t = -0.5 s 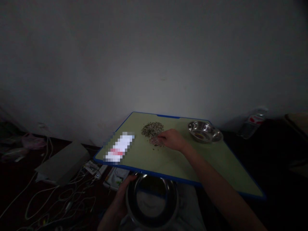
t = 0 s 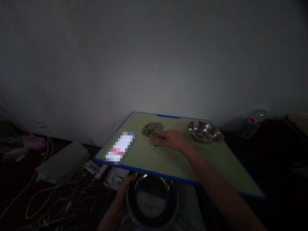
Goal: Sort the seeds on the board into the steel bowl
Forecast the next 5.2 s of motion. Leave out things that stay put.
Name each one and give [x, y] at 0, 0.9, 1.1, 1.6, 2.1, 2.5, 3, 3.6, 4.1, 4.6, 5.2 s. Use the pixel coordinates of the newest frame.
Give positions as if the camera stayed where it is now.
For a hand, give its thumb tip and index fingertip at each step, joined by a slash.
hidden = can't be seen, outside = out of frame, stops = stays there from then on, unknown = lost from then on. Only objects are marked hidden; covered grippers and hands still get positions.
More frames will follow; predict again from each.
clear pink plastic protractor: [156, 141] [156, 142] [156, 142] [156, 143] [156, 144] [155, 145] [155, 146] [157, 149] [165, 148] [170, 156] [161, 167]
right hand: [158, 139]/[160, 141] [158, 140]/[159, 141] [158, 140]/[159, 142] [158, 141]/[158, 142] [158, 142]/[157, 142] [158, 142]/[156, 142] [158, 143]/[156, 143] [160, 145]/[158, 145] [170, 146]/[169, 148] [173, 156]/[173, 155] [161, 166]/[162, 164]

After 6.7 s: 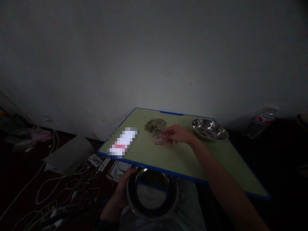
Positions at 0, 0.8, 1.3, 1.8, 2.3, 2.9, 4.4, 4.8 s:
clear pink plastic protractor: [163, 141] [161, 141] [160, 142] [160, 143] [158, 144] [159, 144] [158, 149] [158, 149]
right hand: [164, 139]/[162, 139] [163, 137]/[161, 138] [161, 139]/[159, 141] [161, 139]/[159, 140] [160, 141]/[158, 142] [160, 141]/[159, 143] [159, 145]/[157, 146] [160, 144]/[158, 147]

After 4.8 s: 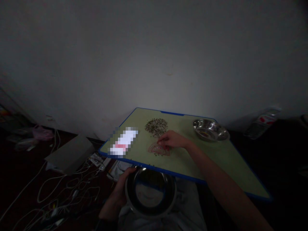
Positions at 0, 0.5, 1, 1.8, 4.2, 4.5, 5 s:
round steel bowl: [151, 192] [151, 192] [151, 192] [151, 192] [151, 193] [151, 193] [143, 190]
clear pink plastic protractor: [158, 149] [159, 149] [159, 149] [159, 149] [157, 160] [156, 163] [147, 154]
right hand: [160, 144]/[159, 147] [160, 145]/[159, 147] [160, 144]/[158, 146] [160, 144]/[159, 146] [159, 157]/[159, 157] [158, 161]/[158, 159] [149, 148]/[148, 150]

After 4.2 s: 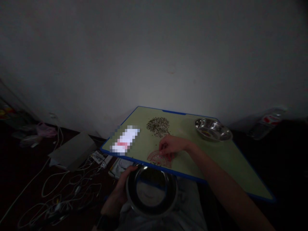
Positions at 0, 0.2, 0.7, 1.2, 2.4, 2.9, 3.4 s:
round steel bowl: [152, 191] [152, 191] [144, 187] [136, 184] hidden [138, 188] [139, 188]
clear pink plastic protractor: [159, 158] [158, 161] [148, 153] [143, 154] [145, 150] [151, 149] [157, 149]
right hand: [160, 156]/[161, 155] [160, 160]/[159, 158] [150, 147]/[150, 148] [146, 149]/[144, 151] [147, 161]/[143, 151] [151, 160]/[148, 150] [160, 161]/[155, 151]

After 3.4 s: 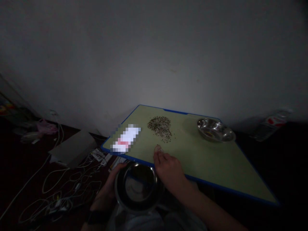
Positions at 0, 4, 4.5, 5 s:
round steel bowl: [139, 187] [146, 190] [146, 190] hidden
clear pink plastic protractor: [158, 149] [165, 134] [159, 138] [163, 134]
left hand: [126, 183]/[125, 168] [134, 165]/[136, 169] [134, 165]/[135, 167] unknown
right hand: [161, 160]/[156, 150] [169, 130]/[168, 132] [162, 135]/[160, 137] [167, 132]/[165, 132]

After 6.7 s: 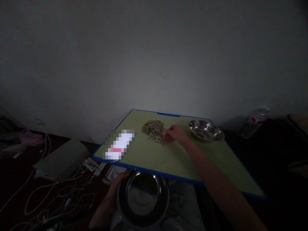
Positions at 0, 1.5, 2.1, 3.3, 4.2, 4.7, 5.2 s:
round steel bowl: [143, 198] [144, 199] [148, 201] stops
clear pink plastic protractor: [167, 136] [159, 137] [166, 129] [158, 137] [157, 139] stops
left hand: [130, 173]/[133, 175] [130, 174]/[133, 177] [133, 175]/[137, 178] [135, 176]/[139, 179] [134, 175]/[138, 178] [133, 175]/[138, 177] [132, 174]/[137, 175]
right hand: [165, 131]/[165, 132] [161, 135]/[159, 134] [166, 128]/[164, 126] [162, 133]/[159, 133] [160, 135]/[158, 135] stops

